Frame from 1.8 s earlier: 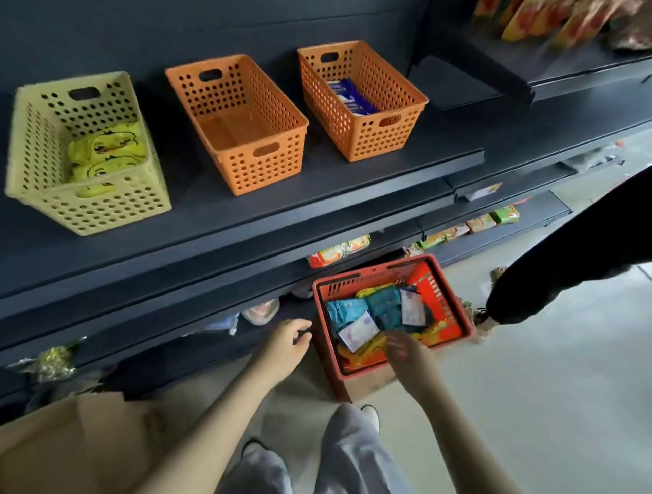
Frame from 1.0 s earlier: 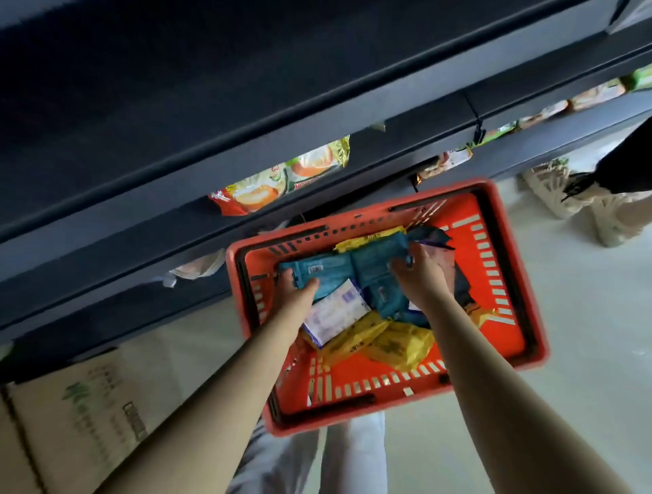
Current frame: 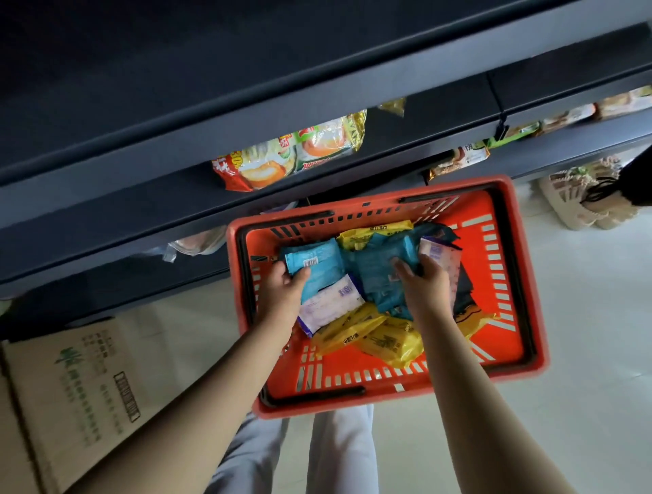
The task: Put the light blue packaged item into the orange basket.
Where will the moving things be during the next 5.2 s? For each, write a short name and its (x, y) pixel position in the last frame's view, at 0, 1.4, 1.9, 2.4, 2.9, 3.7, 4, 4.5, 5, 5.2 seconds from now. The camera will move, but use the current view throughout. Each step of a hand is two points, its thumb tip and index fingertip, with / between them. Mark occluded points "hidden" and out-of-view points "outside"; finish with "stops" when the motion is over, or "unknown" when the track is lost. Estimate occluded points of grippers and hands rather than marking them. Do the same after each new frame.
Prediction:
light blue wipes pack: (387, 261) hidden hidden hidden outside outside stops

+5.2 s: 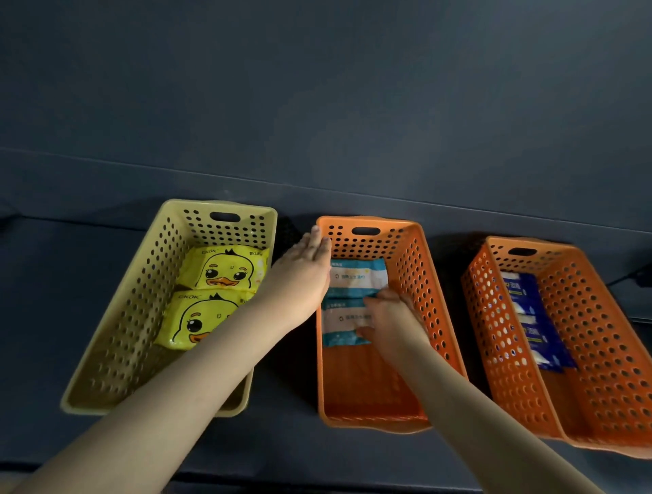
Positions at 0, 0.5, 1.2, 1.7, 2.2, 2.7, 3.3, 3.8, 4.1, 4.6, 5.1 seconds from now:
light blue wipes pack: (348, 321) (365, 332) stops
blue and white alcohol wipes pack: hidden outside outside outside outside outside outside outside outside (560, 452) (577, 290)
blue and white alcohol wipes pack: outside outside outside outside outside outside outside outside outside (362, 408) (458, 296)
left hand: (325, 262)/(324, 229) (326, 324)/(333, 281) outside outside outside outside outside outside outside (367, 359)/(372, 350) (452, 262)/(438, 264)
right hand: (357, 327)/(361, 306) (461, 405)/(463, 371) outside outside outside outside outside outside outside (563, 459)/(618, 468) (593, 280)/(608, 282)

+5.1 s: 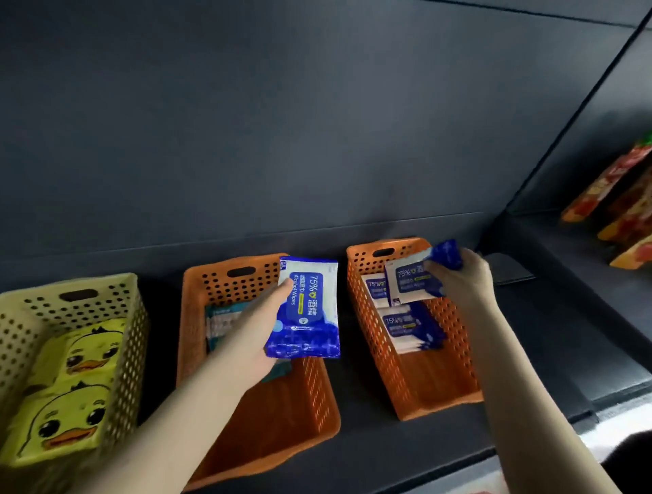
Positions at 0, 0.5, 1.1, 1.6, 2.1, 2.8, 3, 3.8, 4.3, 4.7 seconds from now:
blue and white alcohol wipes pack: (422, 273) (388, 287) (381, 283) (387, 285) (393, 287) stops
blue and white alcohol wipes pack: (306, 308) (322, 297) (329, 283) (396, 281) (410, 312) (405, 327) (404, 326) (416, 327) stops
left hand: (297, 279)/(295, 283) (302, 286)/(302, 276) (297, 269)/(302, 264) (368, 284)/(371, 287) (379, 303)/(360, 276) (377, 305)/(361, 278) (377, 303)/(362, 278) outside outside outside
right hand: (426, 262)/(436, 260) (391, 275)/(403, 254) (382, 267)/(382, 259) (413, 278)/(408, 277) (416, 305)/(422, 289) (401, 326)/(399, 301) (401, 325)/(397, 300) outside outside outside

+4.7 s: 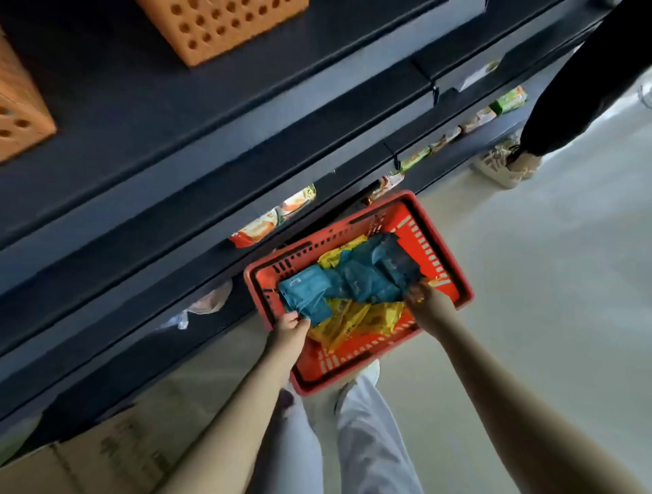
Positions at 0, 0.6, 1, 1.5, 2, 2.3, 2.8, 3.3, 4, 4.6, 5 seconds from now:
light blue wipes pack: (362, 280) (355, 277) (357, 279) (371, 275) hidden hidden hidden outside outside outside outside
light blue wipes pack: (306, 288) (311, 284) (313, 286) (321, 296) hidden hidden hidden outside outside outside outside
left hand: (309, 318)/(305, 315) (308, 280)/(289, 287) (310, 282)/(301, 288) (322, 284)/(319, 266) unknown
right hand: (406, 294)/(409, 289) (365, 280)/(378, 274) (363, 281)/(366, 286) (398, 264)/(395, 226) outside unknown

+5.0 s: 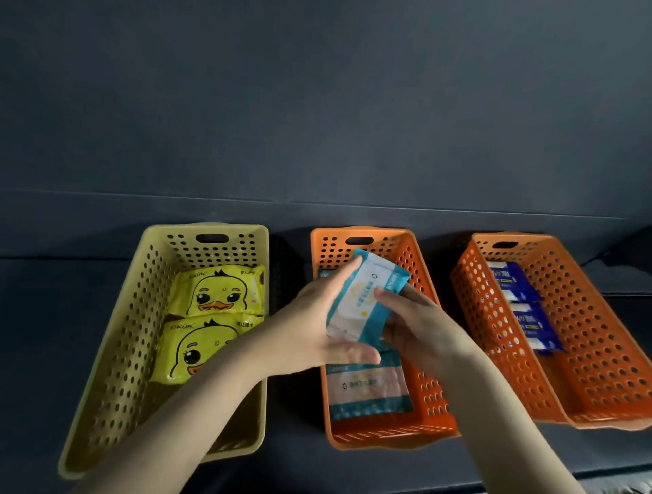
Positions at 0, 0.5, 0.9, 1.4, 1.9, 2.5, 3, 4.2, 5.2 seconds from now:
light blue wipes pack: (366, 299) (349, 281) (344, 288) (352, 285) stops
left hand: (382, 353)/(363, 253) (342, 303)/(319, 241) (338, 315)/(317, 243) (326, 307)/(315, 253) outside outside outside outside outside
right hand: (376, 286)/(360, 279) (350, 271)/(340, 254) (350, 297)/(338, 271) (364, 294)/(359, 262) outside outside outside outside outside

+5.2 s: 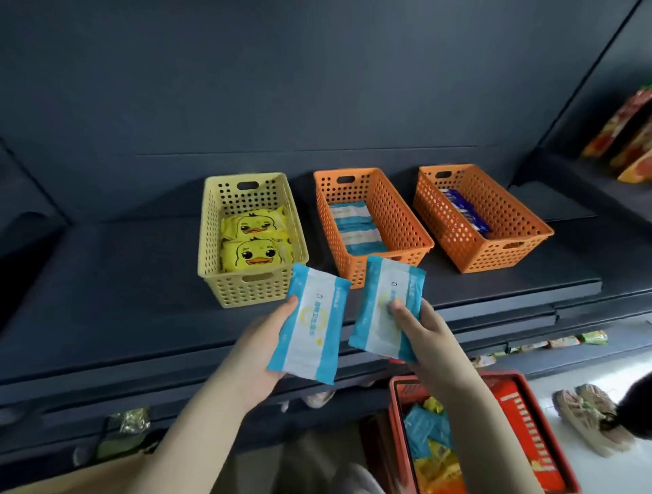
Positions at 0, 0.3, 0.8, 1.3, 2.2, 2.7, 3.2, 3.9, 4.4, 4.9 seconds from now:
light blue wipes pack: (388, 309) (374, 233) (361, 219) (353, 229) stops
light blue wipes pack: (311, 324) (298, 259) (304, 189) (304, 179) (368, 195) (369, 249) stops
left hand: (301, 297)/(314, 300) (289, 240)/(296, 236) (290, 182)/(294, 182) (294, 178)/(298, 178) (320, 188)/(304, 179) (333, 204)/(324, 187) (333, 204)/(325, 186) (332, 206)/(324, 189) (333, 205)/(321, 197) (329, 350)/(345, 350)
right hand: (391, 302)/(381, 295) (385, 241)/(389, 228) (367, 211)/(368, 205) (357, 224)/(362, 215) (373, 195)/(369, 192) (364, 249)/(355, 244) (361, 251)/(355, 238) (360, 249)/(349, 229) (369, 209)/(366, 199) (405, 392)/(402, 374)

